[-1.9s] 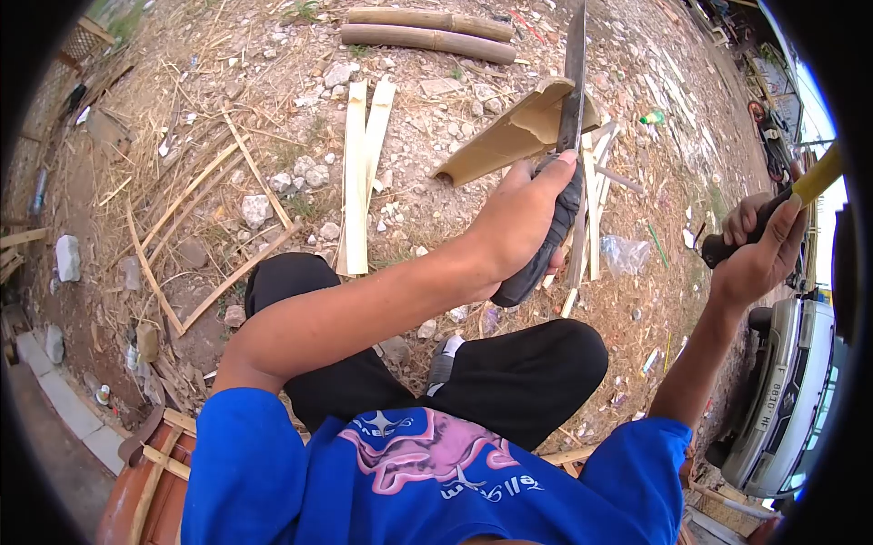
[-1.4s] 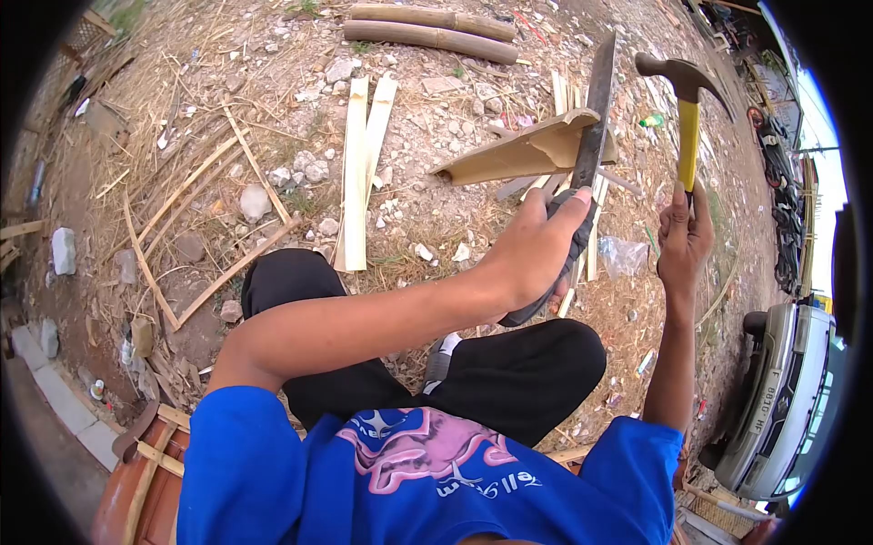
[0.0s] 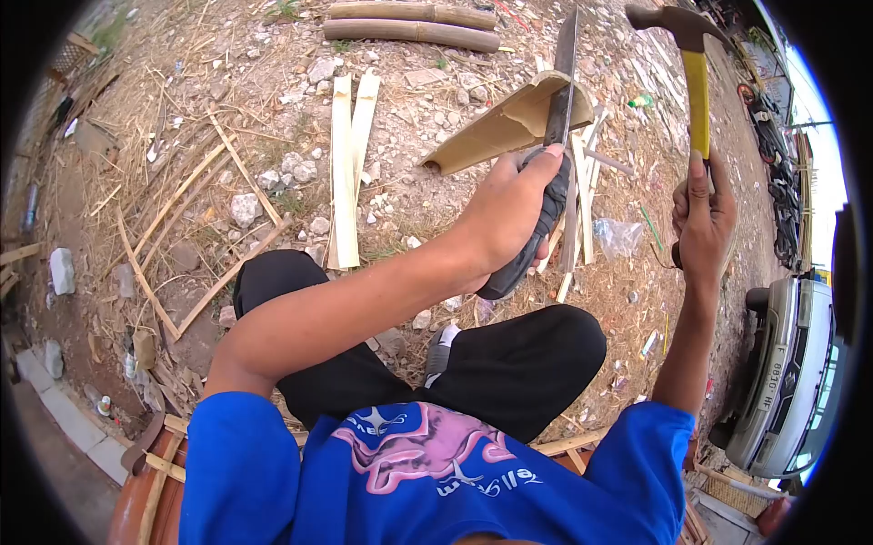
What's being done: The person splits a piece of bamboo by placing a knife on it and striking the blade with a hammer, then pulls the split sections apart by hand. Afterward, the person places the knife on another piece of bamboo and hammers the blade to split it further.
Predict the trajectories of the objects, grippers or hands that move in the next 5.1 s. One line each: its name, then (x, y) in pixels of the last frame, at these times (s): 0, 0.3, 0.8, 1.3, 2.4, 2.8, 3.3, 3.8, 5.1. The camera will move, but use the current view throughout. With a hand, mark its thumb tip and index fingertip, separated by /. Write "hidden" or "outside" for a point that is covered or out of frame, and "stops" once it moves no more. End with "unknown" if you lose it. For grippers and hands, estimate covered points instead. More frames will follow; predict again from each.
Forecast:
machete with black wrapped handle: (557, 131) (550, 126) (552, 119) (551, 119) (553, 126) (554, 129) (554, 135) (550, 124) (537, 132)
yellow-handled claw hammer: (698, 116) (669, 115) (684, 99) (760, 120) (671, 110) (739, 112) (659, 134) (639, 135) (717, 189)
split bamboo section: (502, 125) (499, 122) (503, 118) (502, 118) (511, 117) (515, 117) (515, 121) (522, 112) (518, 114)
left hand: (555, 147)/(554, 184) (546, 138)/(546, 175) (548, 131)/(545, 167) (545, 131)/(543, 170) (546, 135)/(542, 175) (551, 138)/(545, 174) (547, 146)/(541, 183) (540, 135)/(535, 173) (524, 135)/(520, 169)
right hand: (694, 163)/(689, 140) (672, 158)/(670, 137) (679, 139)/(677, 121) (729, 148)/(724, 115) (665, 149)/(663, 134) (723, 147)/(715, 123) (654, 171)/(658, 151) (647, 172)/(649, 157) (687, 238)/(696, 202)

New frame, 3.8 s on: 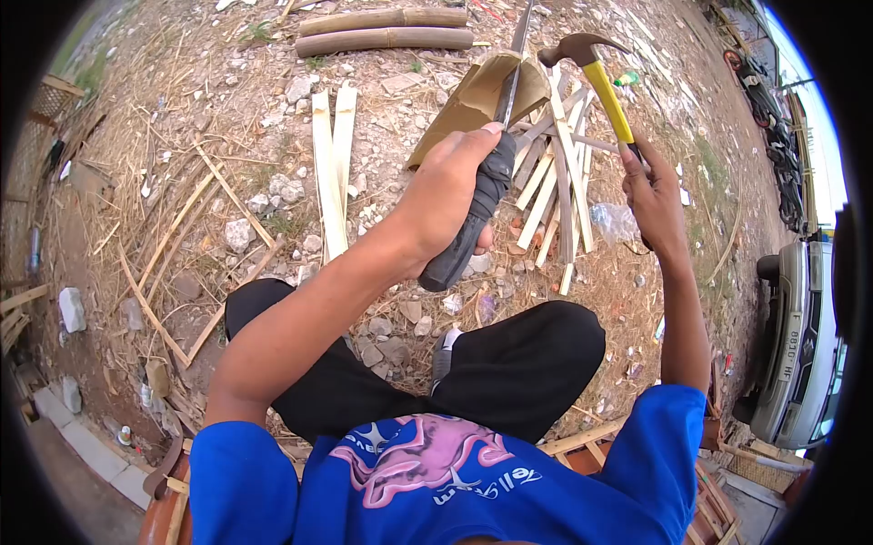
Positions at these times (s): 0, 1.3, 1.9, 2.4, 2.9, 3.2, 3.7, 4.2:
machete with black wrapped handle: (503, 114) (492, 125) (498, 123) (494, 117) (485, 112) (499, 123) (472, 111) (494, 120)
yellow-handled claw hammer: (614, 112) (702, 158) (631, 78) (587, 83) (618, 75) (585, 86) (598, 96) (687, 61)
split bamboo section: (471, 106) (468, 109) (481, 99) (488, 88) (484, 85) (495, 94) (472, 83) (490, 90)
left hand: (491, 129)/(496, 169) (476, 131)/(481, 167) (482, 130)/(488, 167) (476, 121)/(487, 163) (465, 119)/(478, 159) (480, 131)/(490, 169) (452, 119)/(465, 155) (477, 127)/(484, 167)
right hand: (627, 150)/(629, 133) (673, 218)/(681, 176) (624, 124)/(631, 101) (598, 128)/(604, 103) (627, 114)/(630, 90) (602, 127)/(604, 101) (607, 131)/(611, 106) (681, 96)/(678, 70)

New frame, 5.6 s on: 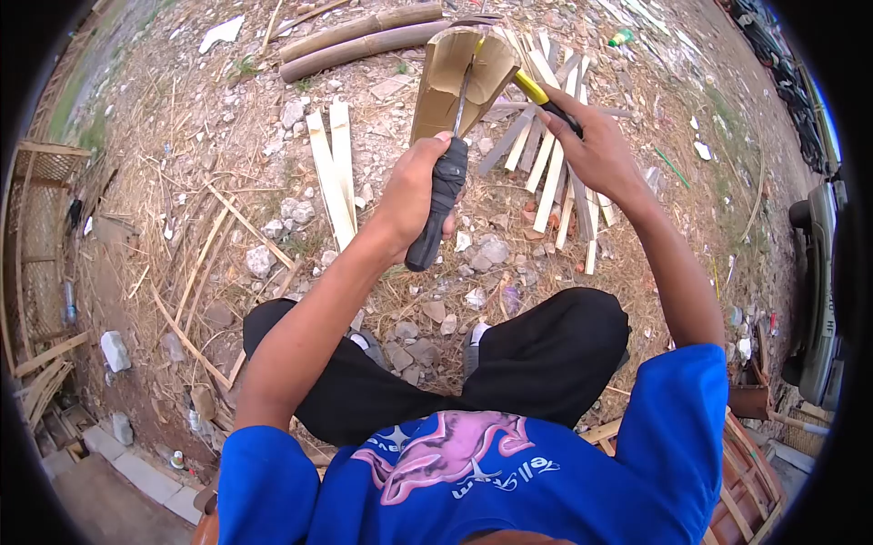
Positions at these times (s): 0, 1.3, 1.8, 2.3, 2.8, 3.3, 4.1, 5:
machete with black wrapped handle: (457, 125) (437, 131) (430, 134) (435, 123) (442, 115) (506, 200) stops
yellow-handled claw hammer: (529, 87) (566, 45) (608, 28) (540, 185) (522, 261) stops
split bamboo section: (453, 84) (436, 87) (439, 92) (431, 81) (434, 69) (433, 93) (456, 76) (468, 98)
left hand: (439, 134)/(453, 167) (419, 145)/(438, 176) (420, 146)/(437, 176) (426, 141)/(440, 158) (428, 128)/(448, 149) (409, 127)/(384, 113) (467, 34)/(456, 28) (474, 57)/(455, 54)
right hand: (550, 110)/(544, 78) (583, 81)/(582, 59) (594, 53)/(595, 28) (545, 222)/(551, 201) (540, 216)/(542, 210) (462, 30)/(448, 39) (481, 3)/(475, 24) outside/(495, 22)

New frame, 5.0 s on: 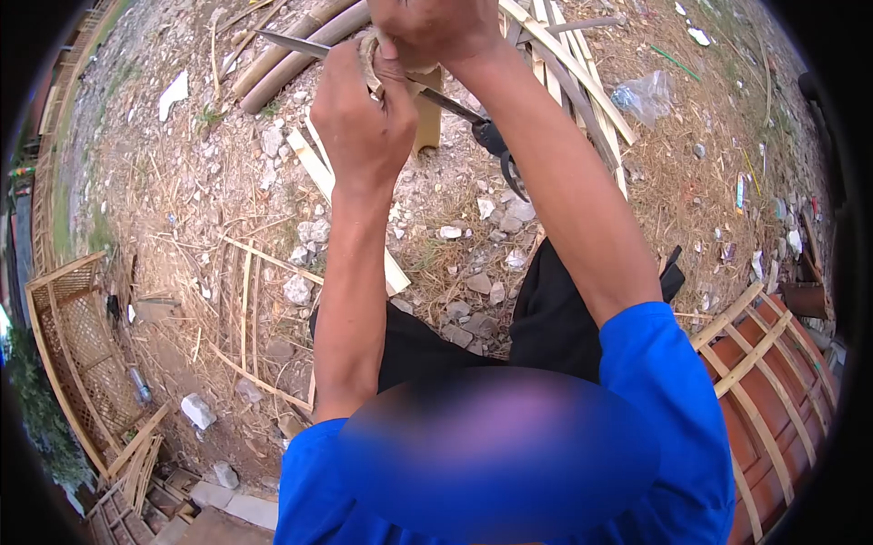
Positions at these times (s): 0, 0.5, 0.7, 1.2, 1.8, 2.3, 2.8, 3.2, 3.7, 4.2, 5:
split bamboo section: (409, 98) (423, 93) (399, 106) (346, 140) (301, 214) (226, 283) (191, 297) (249, 275) (298, 287) stops
split-off bamboo slat: hidden hidden hidden (497, 60) (461, 165) (464, 76) (610, 56) outside (361, 483) (398, 338) (398, 399)
left hand: (395, 47)/(373, 51) (415, 49)/(390, 51) unknown

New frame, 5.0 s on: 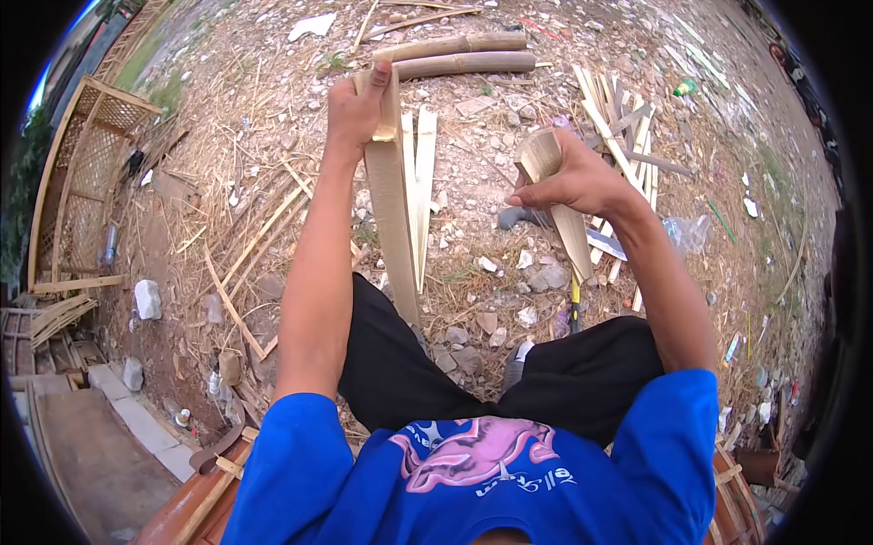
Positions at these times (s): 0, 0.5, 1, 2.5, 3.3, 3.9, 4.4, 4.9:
machete with black wrapped handle: (589, 236) (589, 236) (589, 236) (589, 236) (576, 230) (653, 254) (721, 147) (567, 98)
split bamboo section: (390, 198) (365, 186) (330, 182) (416, 184) (533, 124) (483, 118) (501, 121) (500, 123)
split-off bamboo slat: (565, 211) (542, 139) (430, 104) (432, 198) stops
left hand: (386, 64)/(383, 98) (346, 66)/(335, 110) (317, 81)/(317, 129) (281, 120)/(326, 113) (500, 131)/(480, 119) (506, 107)/(500, 96) (517, 101)/(514, 102) (517, 100)/(514, 103)
right hand: (515, 202)/(522, 171) (487, 10)/(495, 20) outside (597, 268)/(601, 255) (514, 209)/(523, 211) (648, 302)/(656, 295) (694, 241)/(702, 208) (554, 184)/(571, 155)

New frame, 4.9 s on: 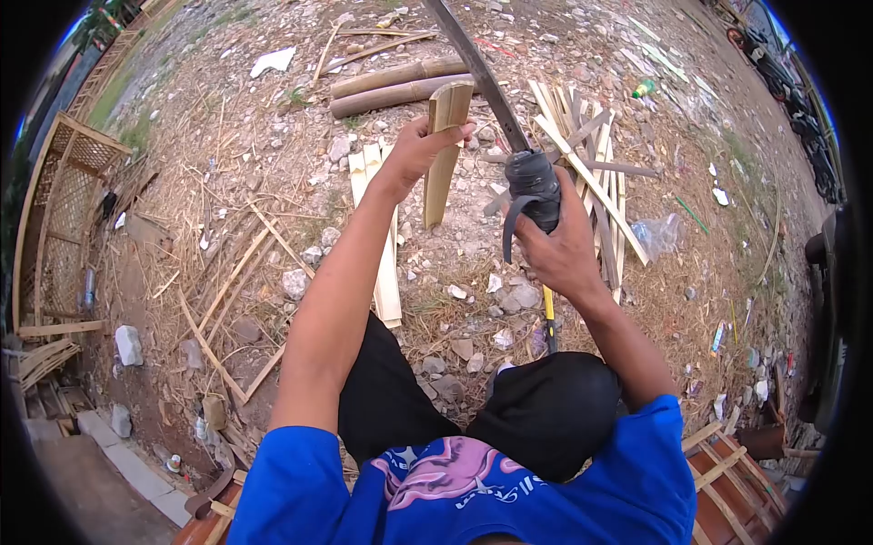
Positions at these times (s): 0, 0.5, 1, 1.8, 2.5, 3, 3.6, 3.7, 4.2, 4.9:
machete with black wrapped handle: (507, 123) (489, 137) (472, 130) (465, 99) (437, 109) (426, 115) (413, 117) (410, 110) (417, 112) (430, 114)
yellow-handled claw hammer: (548, 305) (548, 305) (548, 305) (548, 305) (548, 305) (548, 305) (548, 305) (550, 303) (553, 295) (577, 109)
split bamboo section: (443, 157) (448, 159) (452, 156) (479, 84) (479, 84) (451, 84) (488, 146) (492, 130) (465, 92) (425, 103)
left hand: (465, 128)/(464, 130) (467, 132)/(467, 130) (461, 134)/(459, 130) (445, 138)/(489, 161) (456, 138)/(486, 145) (446, 148)/(476, 170) (431, 149)/(451, 179) (427, 144)/(447, 172) (427, 144)/(450, 177) (447, 148)/(470, 178)
right hand: (506, 211)/(522, 178) (494, 220)/(514, 186) (490, 226)/(525, 160) (467, 176)/(491, 104) (466, 227)/(469, 111) (498, 180)/(492, 136) (550, 320)/(566, 311) (540, 331)/(562, 319) (548, 314)/(556, 311) (591, 154)/(595, 129)

